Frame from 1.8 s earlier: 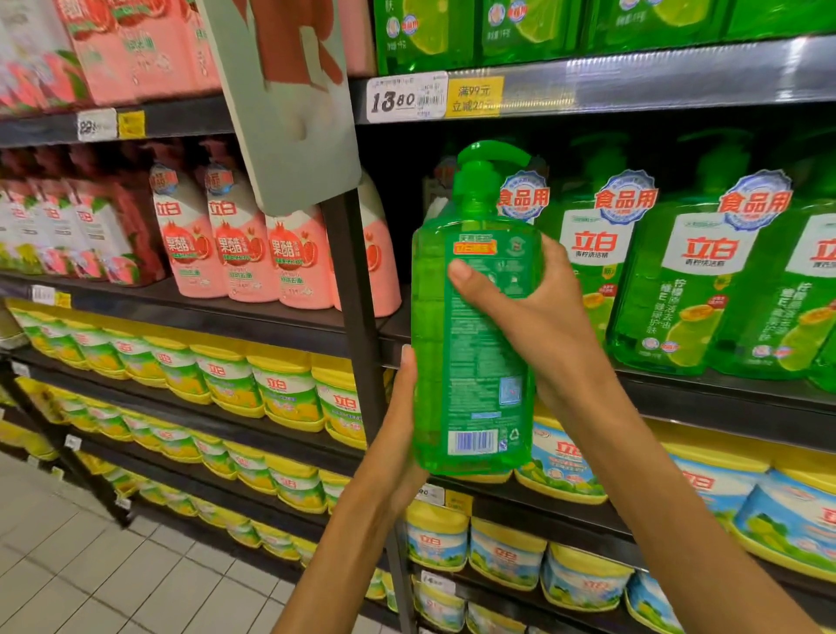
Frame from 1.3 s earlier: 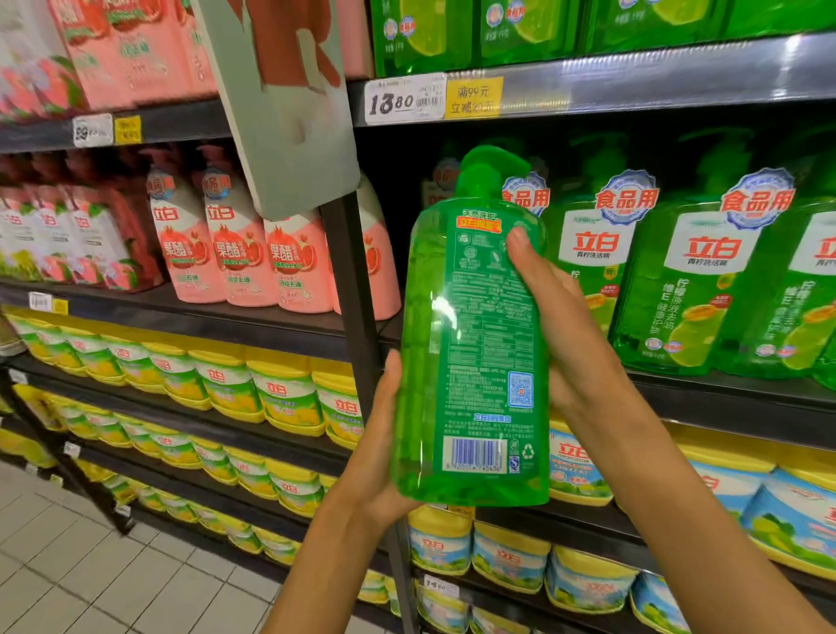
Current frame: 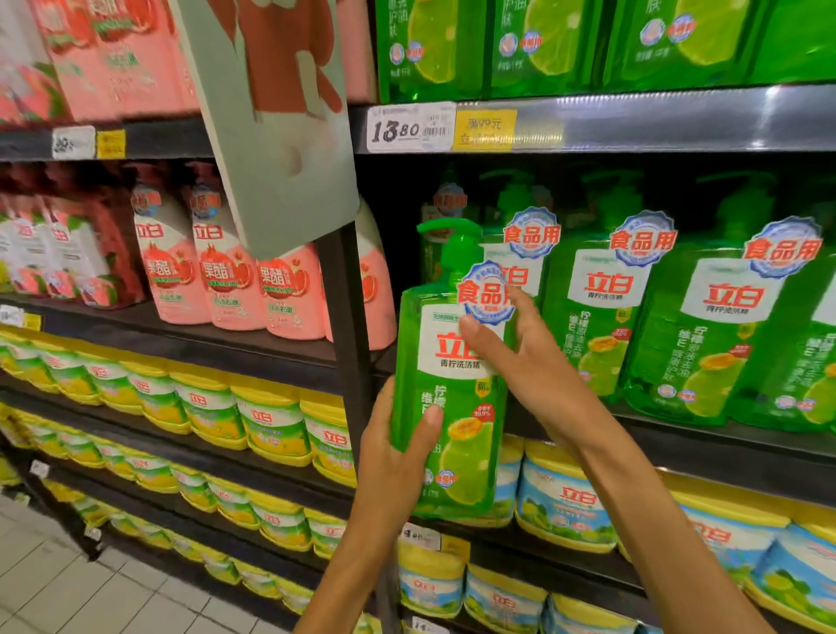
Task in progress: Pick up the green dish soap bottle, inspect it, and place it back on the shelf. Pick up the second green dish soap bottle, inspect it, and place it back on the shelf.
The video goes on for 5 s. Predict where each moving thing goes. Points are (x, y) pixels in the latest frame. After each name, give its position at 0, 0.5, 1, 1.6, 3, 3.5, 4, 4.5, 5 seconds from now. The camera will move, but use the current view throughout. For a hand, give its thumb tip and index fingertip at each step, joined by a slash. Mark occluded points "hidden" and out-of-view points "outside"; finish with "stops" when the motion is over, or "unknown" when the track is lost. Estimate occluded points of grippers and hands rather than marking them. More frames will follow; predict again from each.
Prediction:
green pump dish soap bottle: (452, 386) (430, 300) (420, 299) (414, 280) stops
green pump dish soap bottle: (519, 277) (519, 277) (519, 277) (519, 277) (504, 311) (508, 400) (494, 402) (500, 405) (523, 418)
left hand: (442, 396)/(434, 372) (423, 319)/(405, 297) (411, 316)/(399, 298) (435, 324)/(383, 288) (505, 356)/(456, 308) (489, 392)/(493, 380) (450, 411)/(509, 454) (463, 403)/(504, 399) (457, 409)/(526, 420)
right hand: (459, 325)/(471, 277) (430, 265)/(456, 217) (415, 298)/(460, 222) (406, 276)/(464, 210) (465, 316)/(523, 257) (517, 311)/(506, 301) (550, 297)/(481, 309) (525, 301)/(509, 304) (544, 305)/(506, 316)

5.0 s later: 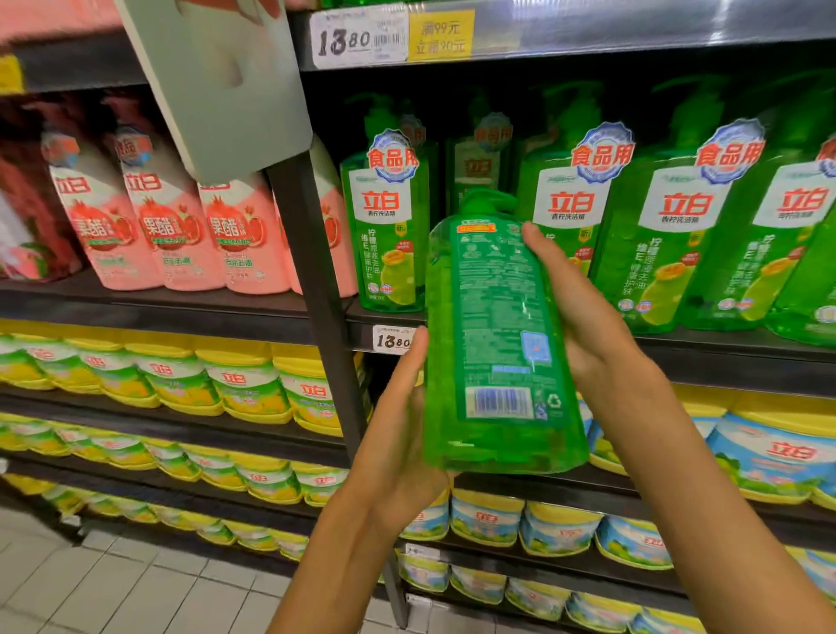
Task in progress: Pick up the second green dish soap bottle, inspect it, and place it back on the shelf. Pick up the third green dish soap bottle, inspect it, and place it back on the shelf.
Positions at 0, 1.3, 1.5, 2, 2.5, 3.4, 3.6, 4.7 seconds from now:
green pump dish soap bottle: (499, 337) (498, 307) (495, 294) (460, 246) (465, 235) (468, 226) stops
green pump dish soap bottle: (566, 220) (566, 220) (566, 220) (566, 220) (566, 220) (566, 220) (566, 220) (696, 324)
left hand: (435, 334)/(502, 339) (462, 324)/(493, 325) (464, 313)/(473, 305) (467, 270)/(428, 258) (464, 273)/(427, 251) (535, 285)/(509, 234) (576, 299)/(520, 231) (681, 377)/(676, 342)
right hand: (513, 227)/(476, 242) (531, 240)/(492, 242) (490, 242)/(498, 219) (456, 223)/(491, 172) (475, 224)/(519, 166) (561, 164)/(651, 134) (531, 208)/(621, 145) (730, 233)/(670, 206)

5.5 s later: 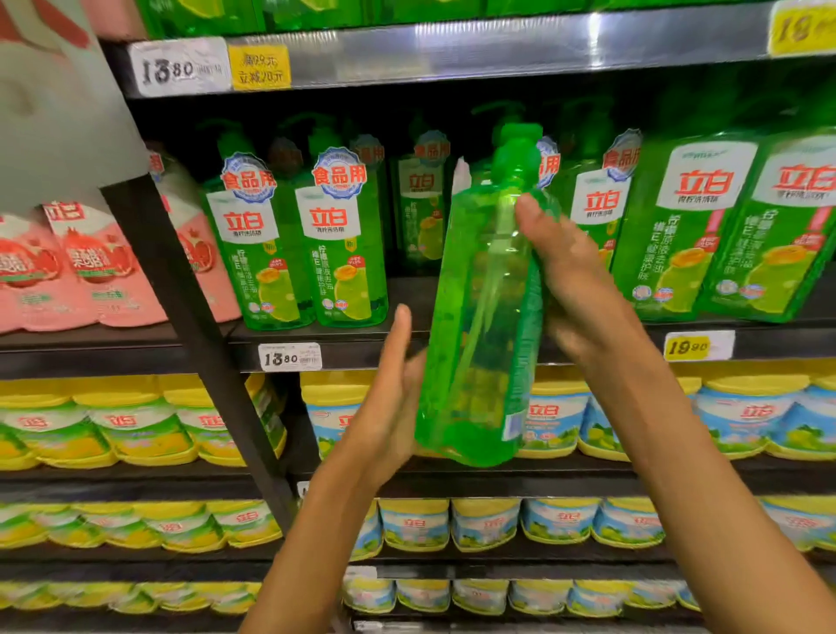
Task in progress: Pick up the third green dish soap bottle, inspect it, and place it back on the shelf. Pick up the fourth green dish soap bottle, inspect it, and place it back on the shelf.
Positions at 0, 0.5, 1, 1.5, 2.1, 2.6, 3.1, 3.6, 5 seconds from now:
green pump dish soap bottle: (483, 314) (495, 334) (514, 326) (468, 283) (424, 261) (418, 247) (421, 237) stops
green pump dish soap bottle: (549, 170) (549, 170) (549, 170) (549, 170) (549, 170) (549, 170) (549, 170) (549, 170) (567, 256)
left hand: (430, 319)/(491, 340) (448, 325)/(529, 341) (441, 354)/(466, 336) (443, 330)/(424, 308) (419, 308)/(383, 273) (438, 320)/(377, 258) (435, 310)/(373, 258) (427, 307)/(389, 262) (542, 307)/(522, 304)
right hand: (504, 196)/(484, 217) (524, 227)/(489, 251) (547, 233)/(497, 236) (478, 246)/(480, 225) (414, 246)/(460, 183) (400, 227)/(467, 176) (429, 238)/(464, 183) (450, 239)/(489, 191) (626, 180)/(550, 203)

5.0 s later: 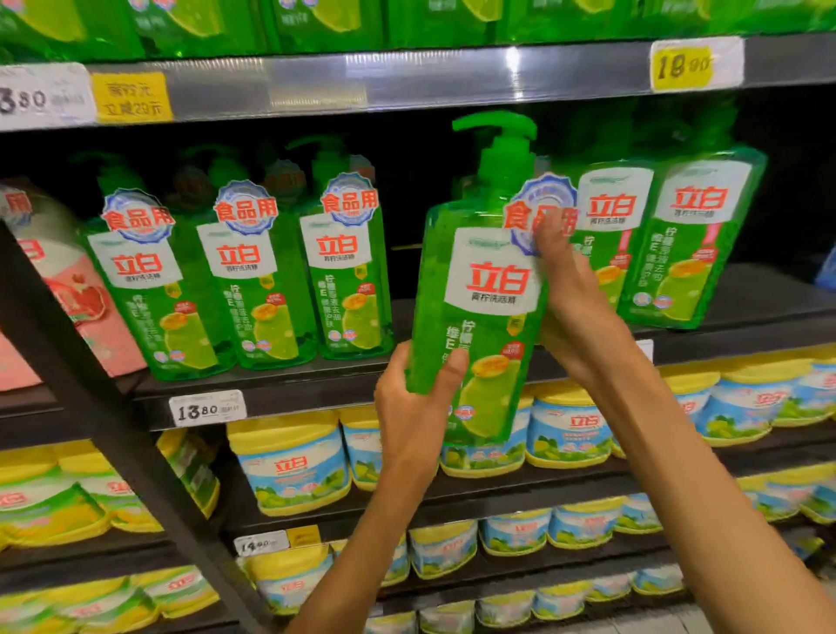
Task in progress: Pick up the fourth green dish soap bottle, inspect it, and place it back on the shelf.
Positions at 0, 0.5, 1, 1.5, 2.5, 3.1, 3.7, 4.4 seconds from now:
green pump dish soap bottle: (481, 303) (559, 339) (559, 340) (543, 325) (520, 377) (531, 321) (538, 336) (513, 335)
left hand: (469, 345)/(452, 339) (504, 337)/(527, 333) (487, 338)/(549, 362) (492, 334)/(552, 339) (506, 364)/(519, 357) (462, 357)/(498, 336) (545, 370)/(526, 341) (525, 423)/(479, 352)
right hand: (534, 221)/(471, 235) (570, 225)/(538, 230) (578, 245)/(531, 235) (575, 222)/(517, 230) (504, 267)/(462, 292) (576, 201)/(524, 205) (548, 292)/(520, 240) (548, 353)/(526, 263)

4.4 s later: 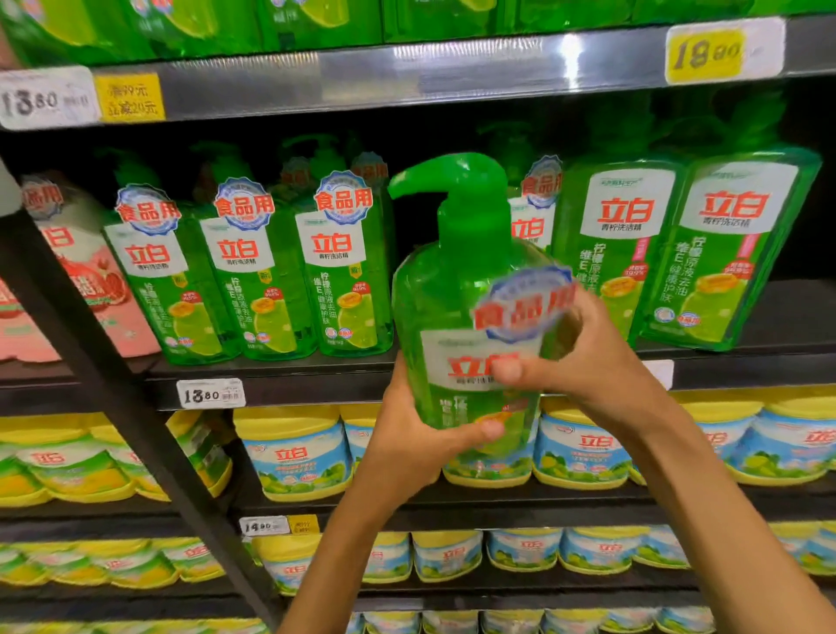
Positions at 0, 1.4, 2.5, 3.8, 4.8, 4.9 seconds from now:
green pump dish soap bottle: (477, 346) (522, 310) (474, 313) (430, 272) (423, 262) (423, 262)
left hand: (496, 439)/(462, 359) (488, 330)/(476, 298) (433, 340)/(435, 311) (435, 308)/(381, 281) (506, 297)/(485, 247) (514, 298)/(492, 245)
right hand: (493, 370)/(488, 271) (525, 232)/(508, 211) (482, 246)/(467, 234) (434, 265)/(483, 207) (492, 149)/(551, 163) (472, 159)/(529, 176)

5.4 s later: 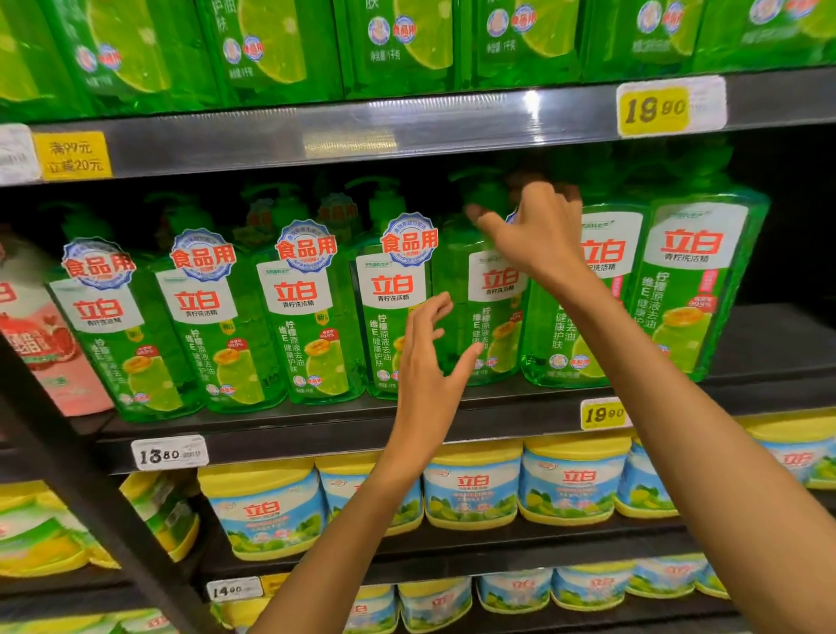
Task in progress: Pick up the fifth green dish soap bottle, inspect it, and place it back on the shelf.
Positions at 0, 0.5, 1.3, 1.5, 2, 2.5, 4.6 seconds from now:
green pump dish soap bottle: (486, 295) (505, 310) (640, 404) (737, 388) outside outside outside
left hand: (480, 343)/(449, 293) (527, 375)/(445, 295) (574, 420)/(550, 389) (598, 379)/(596, 372) (684, 354)/(643, 358) (745, 381)/(733, 372) (756, 426)/(713, 396)
right hand: (468, 198)/(506, 218) (499, 228)/(516, 192) (624, 278)/(594, 269) (711, 232)/(630, 235) (754, 276)/(670, 254) (740, 272)/(674, 258) (694, 321)/(635, 335)

